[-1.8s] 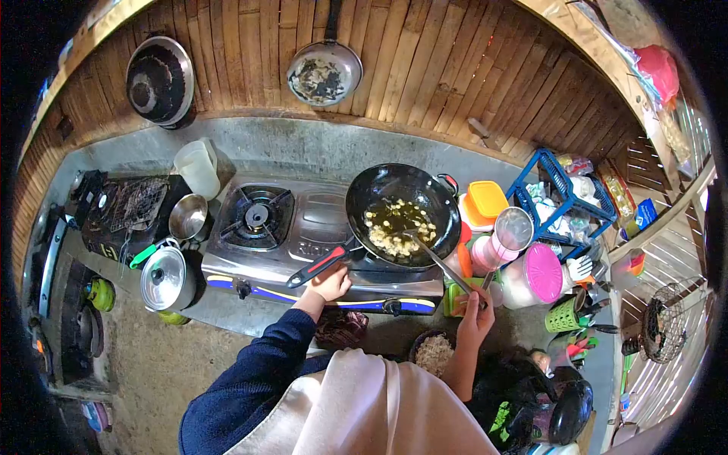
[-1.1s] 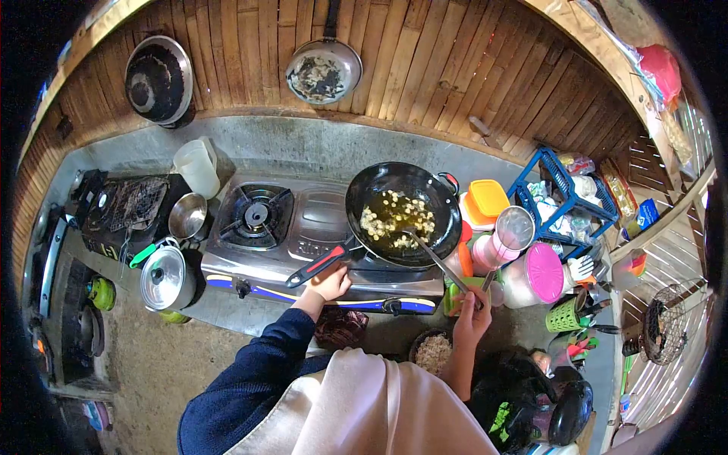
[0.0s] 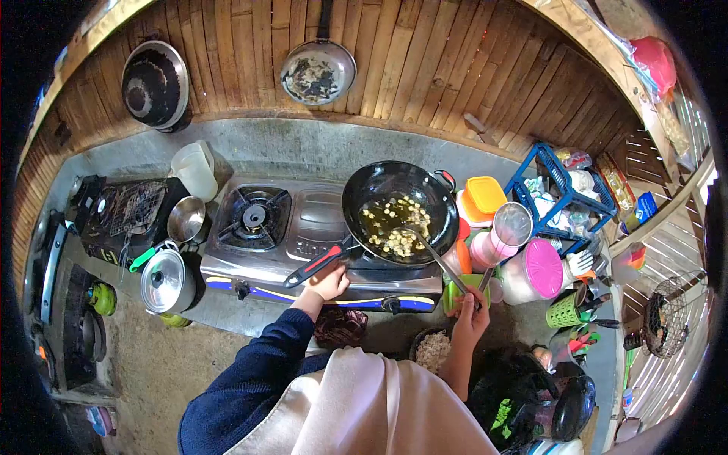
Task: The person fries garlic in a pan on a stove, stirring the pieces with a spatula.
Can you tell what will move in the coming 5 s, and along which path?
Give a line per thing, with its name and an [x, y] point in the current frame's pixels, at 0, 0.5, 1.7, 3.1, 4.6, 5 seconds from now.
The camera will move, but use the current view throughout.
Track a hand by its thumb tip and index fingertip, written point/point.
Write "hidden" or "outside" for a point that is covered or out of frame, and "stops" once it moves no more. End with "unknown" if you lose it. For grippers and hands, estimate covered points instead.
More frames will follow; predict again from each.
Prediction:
long metal spatula: [438, 260] [449, 269] [436, 256] [425, 242] [418, 248] [419, 241]
right hand: [469, 295]/[469, 287] [487, 299]/[485, 291] [458, 293]/[461, 281] [436, 282]/[439, 270] [440, 284]/[442, 273] [436, 277]/[438, 266]

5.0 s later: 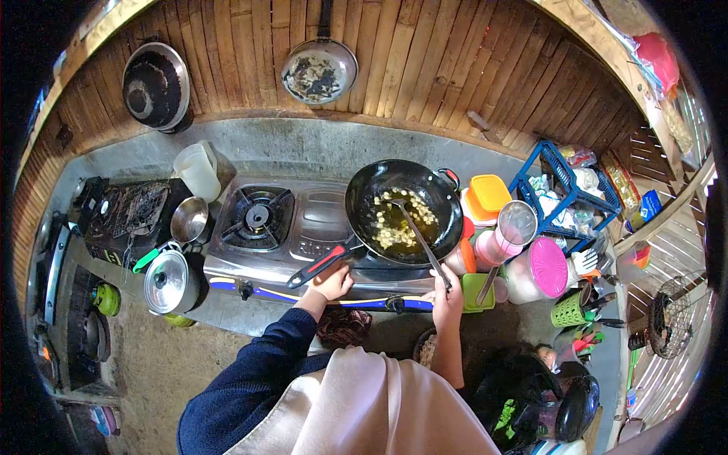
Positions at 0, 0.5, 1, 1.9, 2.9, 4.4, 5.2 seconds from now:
long metal spatula: [423, 241] [446, 269] [452, 265] [439, 249] [423, 256] [459, 272] [426, 242]
right hand: [440, 277]/[442, 266] [488, 304]/[485, 297] [491, 304]/[489, 297] [457, 289]/[461, 277] [458, 295]/[459, 283] [498, 304]/[495, 297] [439, 282]/[442, 270]

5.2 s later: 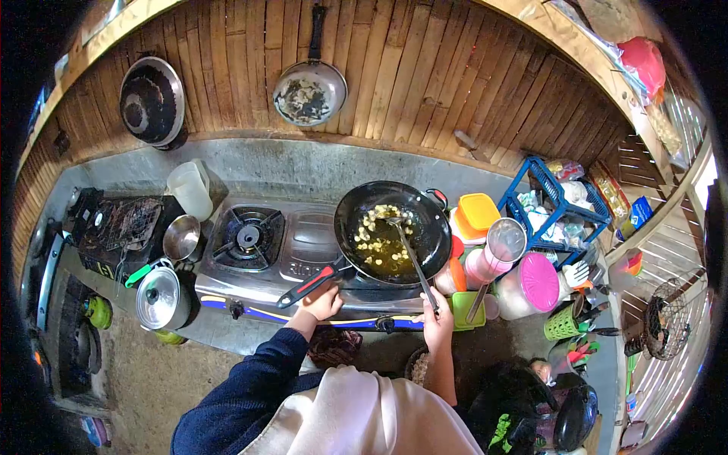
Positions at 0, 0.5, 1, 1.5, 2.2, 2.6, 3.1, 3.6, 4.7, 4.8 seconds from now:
long metal spatula: [414, 262] [433, 280] [441, 290] [416, 266] [437, 278] [452, 294] [420, 274] [420, 271] [432, 293] [426, 288]
right hand: [427, 301]/[431, 289] [464, 311]/[464, 305] [475, 316]/[474, 311] [443, 300]/[444, 290] [463, 312]/[464, 303] [484, 323]/[485, 317] [430, 308]/[434, 295] [433, 302]/[437, 291] [459, 322]/[460, 314] [452, 319]/[452, 310]

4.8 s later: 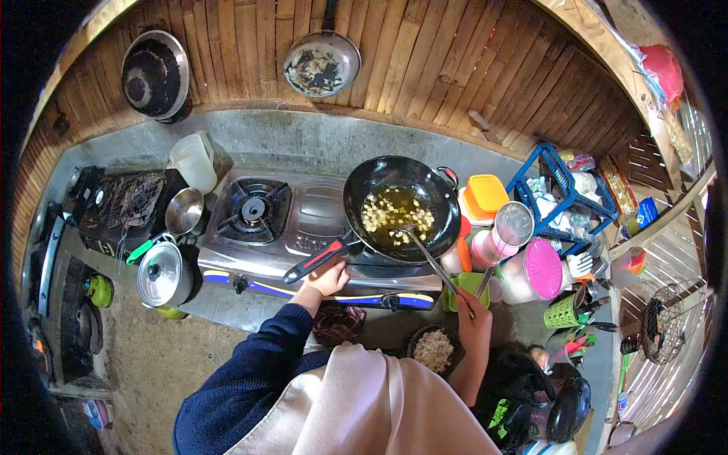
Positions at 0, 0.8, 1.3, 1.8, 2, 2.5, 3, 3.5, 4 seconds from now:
long metal spatula: [437, 267] [425, 245] [461, 269] [447, 255] [439, 243] [447, 252] [458, 268] [437, 251] [422, 246]
right hand: [461, 300]/[461, 292] [443, 284]/[444, 272] [502, 300]/[496, 294] [478, 288]/[476, 280] [457, 283]/[459, 271] [467, 290]/[467, 281] [504, 300]/[499, 294] [455, 294]/[457, 284] [418, 294]/[424, 278]

